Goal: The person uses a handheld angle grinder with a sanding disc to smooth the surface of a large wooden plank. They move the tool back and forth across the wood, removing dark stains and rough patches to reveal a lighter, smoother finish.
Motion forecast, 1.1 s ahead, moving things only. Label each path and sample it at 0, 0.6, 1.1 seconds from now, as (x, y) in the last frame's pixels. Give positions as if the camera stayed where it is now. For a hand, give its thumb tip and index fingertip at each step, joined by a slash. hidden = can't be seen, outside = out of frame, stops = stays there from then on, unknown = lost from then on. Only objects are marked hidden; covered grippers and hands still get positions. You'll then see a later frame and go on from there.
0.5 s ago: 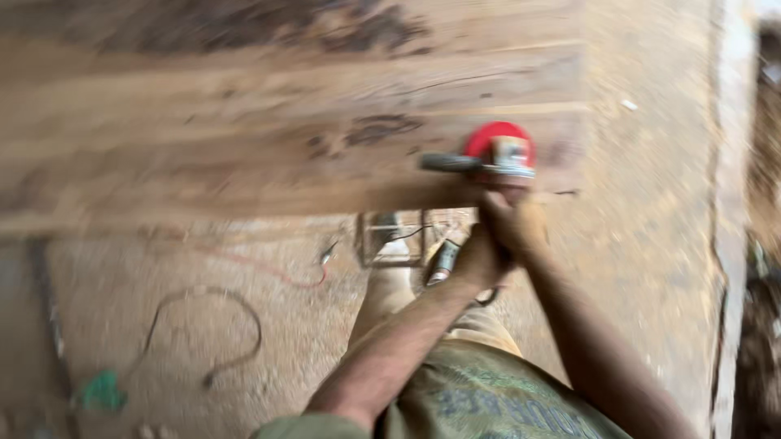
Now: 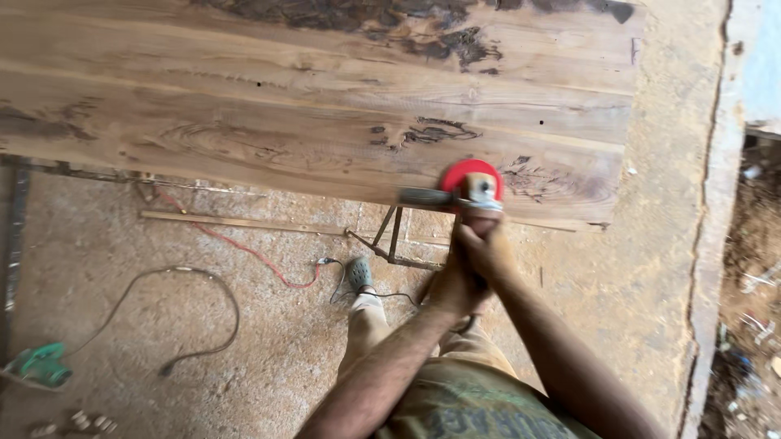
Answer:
angle grinder with red sanding disc: (476, 207) (415, 209) (485, 200)
left hand: (497, 270)/(473, 244) (444, 285)/(413, 236) (465, 305)/(457, 262)
right hand: (461, 226)/(486, 214) (412, 228)/(427, 210) (484, 201)/(484, 195)

